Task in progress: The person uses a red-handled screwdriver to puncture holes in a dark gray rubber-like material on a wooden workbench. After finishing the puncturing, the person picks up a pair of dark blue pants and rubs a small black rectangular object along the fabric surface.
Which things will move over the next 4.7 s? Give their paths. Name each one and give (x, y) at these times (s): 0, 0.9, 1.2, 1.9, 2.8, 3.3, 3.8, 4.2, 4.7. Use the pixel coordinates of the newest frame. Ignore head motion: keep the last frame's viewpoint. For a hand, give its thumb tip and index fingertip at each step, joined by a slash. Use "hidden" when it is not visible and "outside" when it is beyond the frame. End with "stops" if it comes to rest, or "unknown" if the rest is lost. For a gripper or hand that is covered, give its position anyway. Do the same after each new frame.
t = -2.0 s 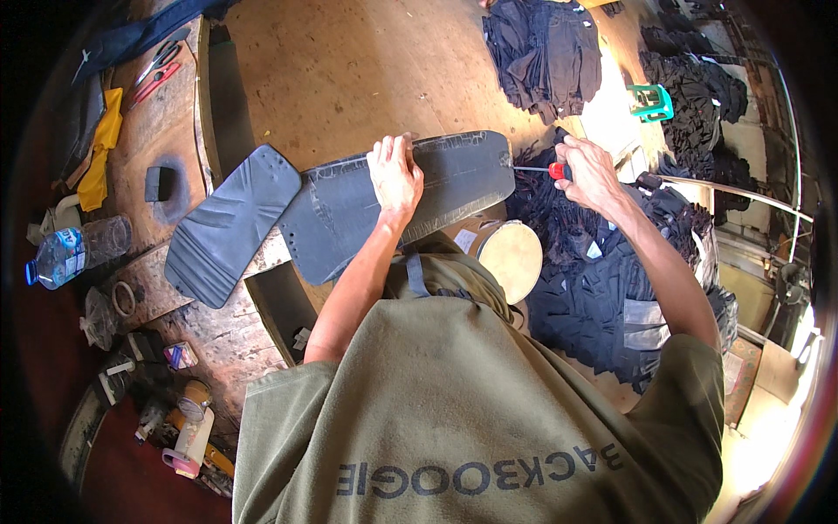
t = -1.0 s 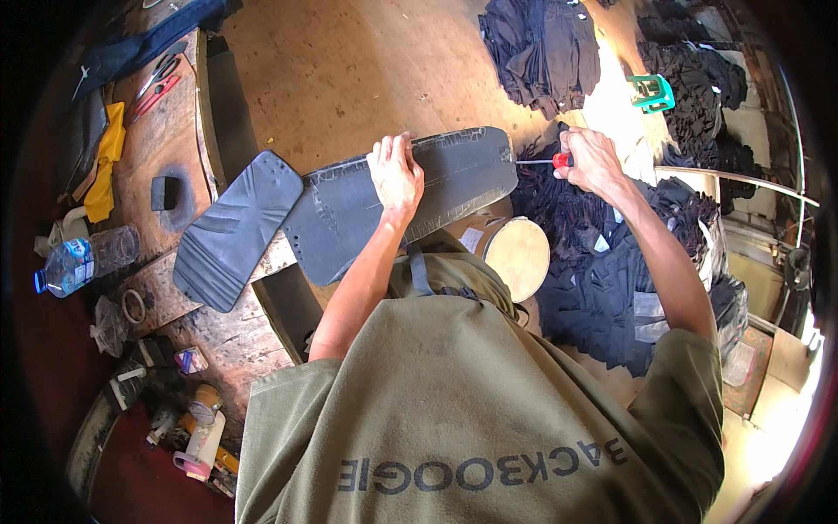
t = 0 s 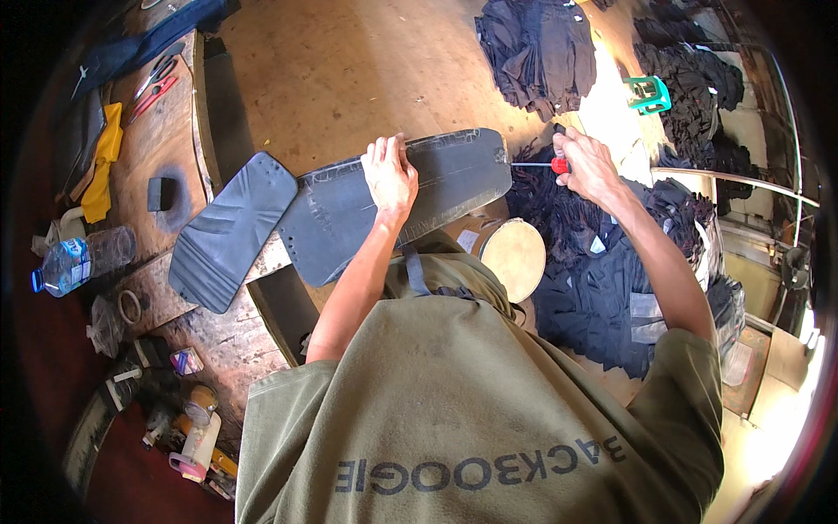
red-handled screwdriver: (558, 165) (558, 160) (561, 166) (508, 162) (426, 129) (469, 115) (502, 33) (163, 44) (135, 76)
large smooth dark gray rubber pad: (397, 202) (397, 202) (397, 202) (397, 202) (386, 199) (435, 180) (389, 64) (113, 115) (68, 130)
left hand: (398, 149)/(405, 138) (393, 146)/(400, 136) (390, 148)/(396, 137) (431, 160)/(430, 154) (350, 243)/(354, 238) (388, 227)/(400, 244) (274, 198)/(273, 199) (208, 246)/(203, 246) (215, 293)/(205, 300)
right hand: (553, 167)/(566, 154) (563, 164)/(556, 147) (564, 170)/(558, 157) (505, 163)/(505, 159) (420, 154)/(408, 123) (474, 140)/(469, 131) (473, 45)/(473, 41) (136, 65)/(145, 65) (119, 98)/(126, 90)

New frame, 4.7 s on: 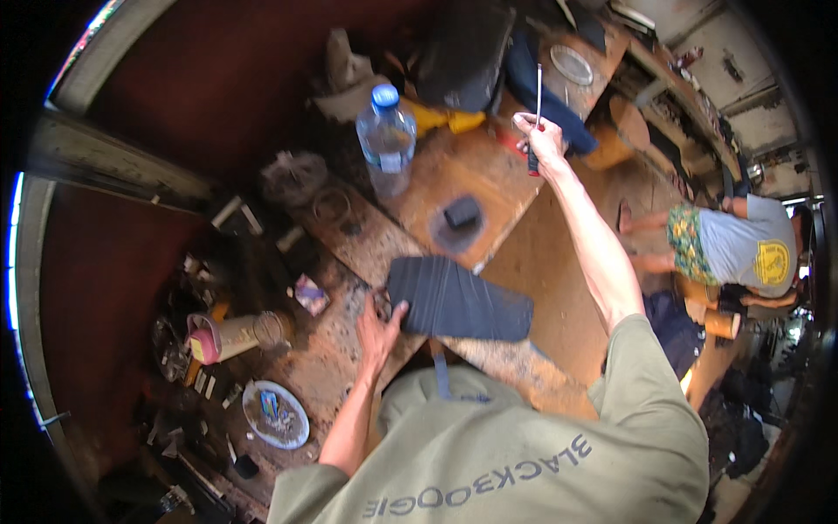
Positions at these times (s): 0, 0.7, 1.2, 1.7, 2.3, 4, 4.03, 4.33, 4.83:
red-handled screwdriver: (537, 127) (545, 340) (581, 439) (587, 432) (584, 429) (545, 426) (547, 423) (546, 390) (543, 383)
ridged tapered dark gray rubber pad: (456, 301) (465, 311) (545, 398) (554, 393) (552, 391) (558, 393) stops
left hand: (400, 303)/(381, 291) (405, 309)/(391, 315) (518, 391)/(495, 390) (523, 389)/(499, 390) (521, 388)/(495, 386) (519, 389)/(522, 398) (517, 386)/(519, 394) (520, 367)/(517, 356) (520, 372)/(526, 358)
right hand: (517, 119)/(518, 118) (531, 334)/(533, 329) (575, 427)/(583, 423) (585, 420)/(592, 414) (583, 418)/(585, 414) (531, 418)/(532, 412) (534, 414)/(534, 408) (535, 383)/(534, 380) (533, 372)/(532, 371)

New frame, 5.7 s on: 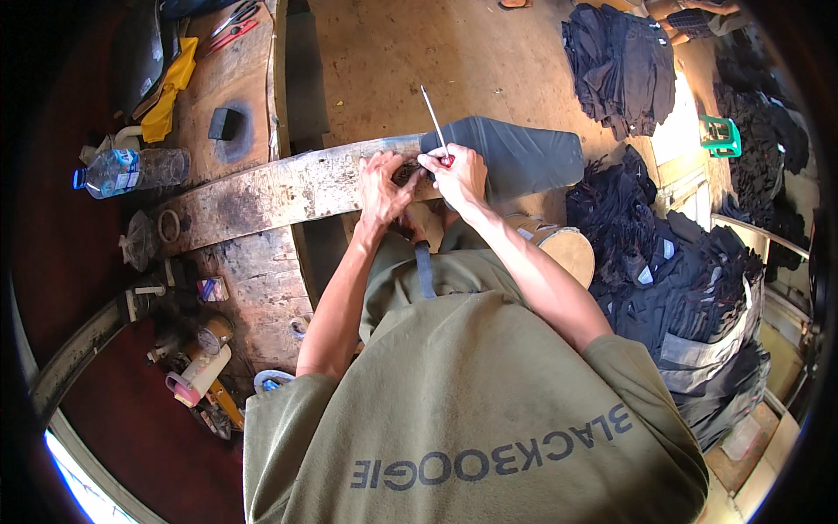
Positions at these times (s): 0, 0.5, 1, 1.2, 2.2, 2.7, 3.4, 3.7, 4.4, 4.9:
red-handled screwdriver: (448, 159) (480, 164) (498, 187) (499, 186) (467, 160) (463, 155) (476, 151) (479, 155) (484, 151) (487, 158)
left hand: (421, 175)/(415, 157) (430, 170)/(423, 155) (430, 167)/(418, 162) (431, 166)/(424, 158) (433, 167)/(426, 158) (437, 168)/(429, 159) stops
right hand: (420, 158)/(430, 160) (461, 167)/(461, 150) (500, 193)/(493, 176) (503, 193)/(496, 174) (477, 163)/(454, 141) (476, 165)/(473, 144) (498, 163)/(486, 135) (498, 166)/(488, 144) (495, 156)/(492, 139) (497, 164)/(491, 135)

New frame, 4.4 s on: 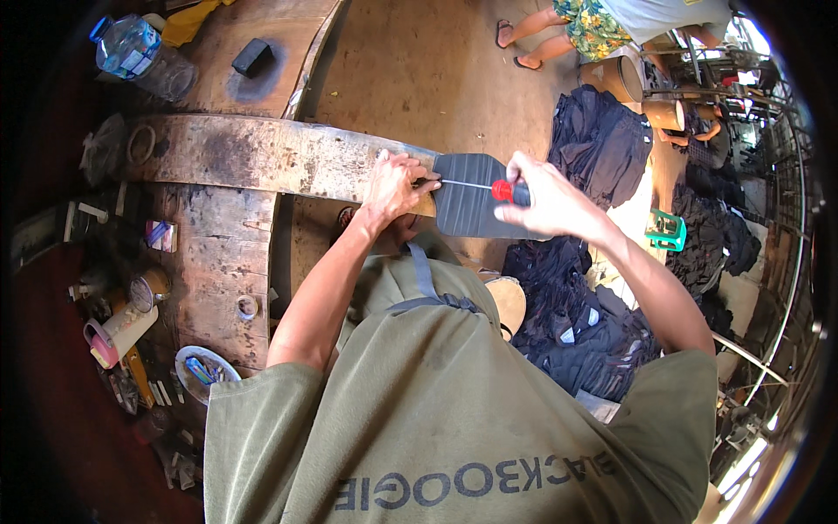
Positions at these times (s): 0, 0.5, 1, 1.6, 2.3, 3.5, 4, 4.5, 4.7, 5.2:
red-handled screwdriver: (500, 190) (499, 197) (495, 191) (492, 197) (483, 198) (485, 186) (486, 184) (489, 187) (489, 190) (502, 196)
left hand: (436, 187)/(433, 177) (437, 187)/(434, 177) (438, 188)/(436, 174) (440, 186)/(437, 150) (439, 186)/(438, 150) (438, 187)/(436, 152) (436, 185)/(437, 151) (433, 185)/(436, 144) (432, 185)/(437, 144) (415, 170)/(426, 139)
right hand: (509, 198)/(510, 182) (506, 205)/(509, 178) (500, 194)/(508, 175) (503, 206)/(500, 184) (497, 208)/(497, 193) (489, 186)/(495, 173) (490, 189)/(493, 172) (491, 189)/(493, 182) (502, 203)/(494, 183) (509, 191)/(497, 191)

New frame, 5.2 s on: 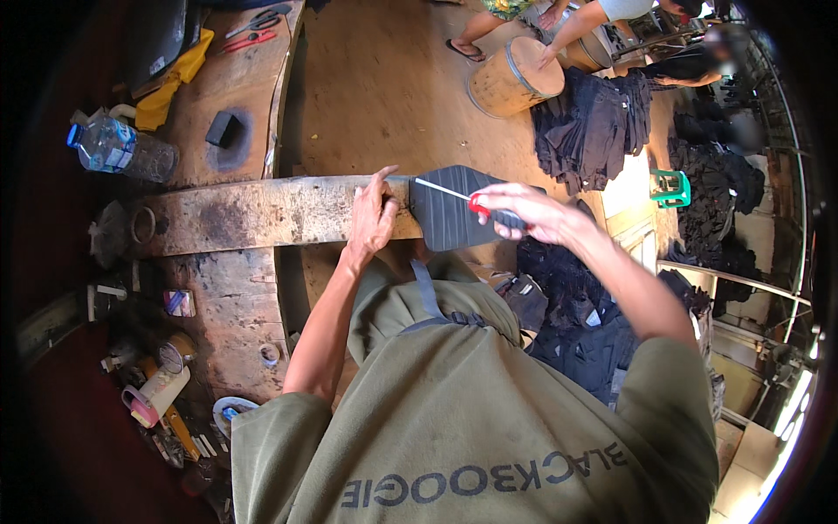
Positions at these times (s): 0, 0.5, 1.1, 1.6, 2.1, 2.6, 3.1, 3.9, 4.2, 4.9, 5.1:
red-handled screwdriver: (477, 203) (533, 231) (555, 222) (556, 231) (557, 226) (537, 204) (438, 234) (469, 237) (461, 221) (448, 197) (451, 196)
left hand: (392, 198)/(395, 167) (513, 221)/(507, 184) (408, 180)/(385, 164) (418, 166)/(381, 163) (423, 166)/(383, 166) (409, 156)/(392, 143) (401, 234)/(410, 234) (367, 176)/(356, 177) (368, 175)/(358, 176) (374, 172)/(363, 170) (395, 158)/(387, 157)
right hand: (480, 197)/(472, 199) (519, 232)/(521, 220) (544, 216)/(538, 215) (547, 224)/(543, 226) (547, 220)/(544, 221) (520, 209)/(518, 204) (422, 244)/(426, 227) (473, 243)/(468, 224) (462, 223)/(463, 214) (437, 210)/(451, 189) (447, 205)/(454, 195)

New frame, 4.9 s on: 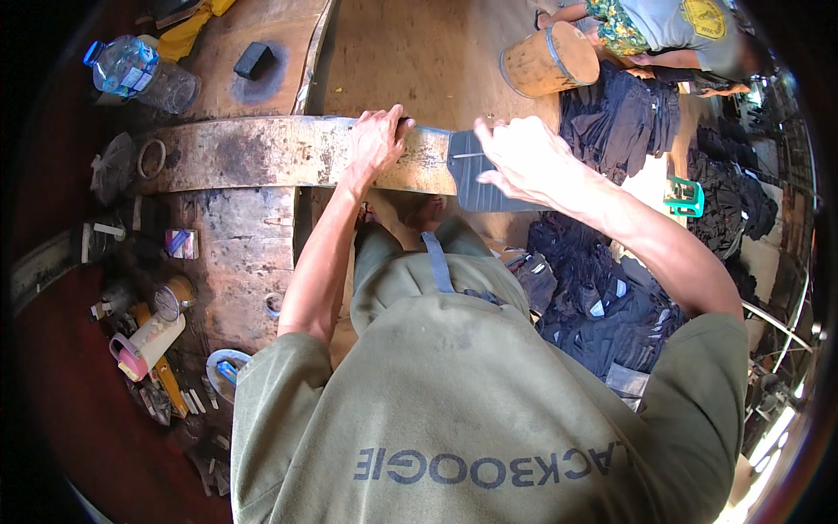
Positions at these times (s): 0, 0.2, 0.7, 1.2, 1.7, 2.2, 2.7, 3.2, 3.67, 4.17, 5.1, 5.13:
red-handled screwdriver: (495, 155) (498, 154) (493, 155) (490, 151) (569, 178) (582, 215) (584, 198) (573, 190) (566, 186) (585, 183) (620, 215) (620, 214)
left hand: (411, 122)/(399, 119) (435, 112)/(425, 111) (445, 127)/(439, 127) (444, 130)/(433, 126) (445, 112)/(438, 118) (548, 196)/(550, 202) (551, 198)/(551, 156) (551, 199)/(546, 156) (550, 194)/(552, 164) (557, 189)/(559, 180) (563, 191)/(562, 183) (563, 192)/(562, 183)
right hand: (482, 165)/(498, 148) (493, 163)/(501, 154) (490, 166)/(497, 154) (483, 154)/(486, 145) (573, 178)/(560, 178) (570, 210)/(570, 205) (573, 195)/(567, 191) (563, 188)/(558, 186) (556, 186)/(556, 191) (572, 190)/(569, 182) (624, 225)/(622, 209) (624, 224)/(622, 208)

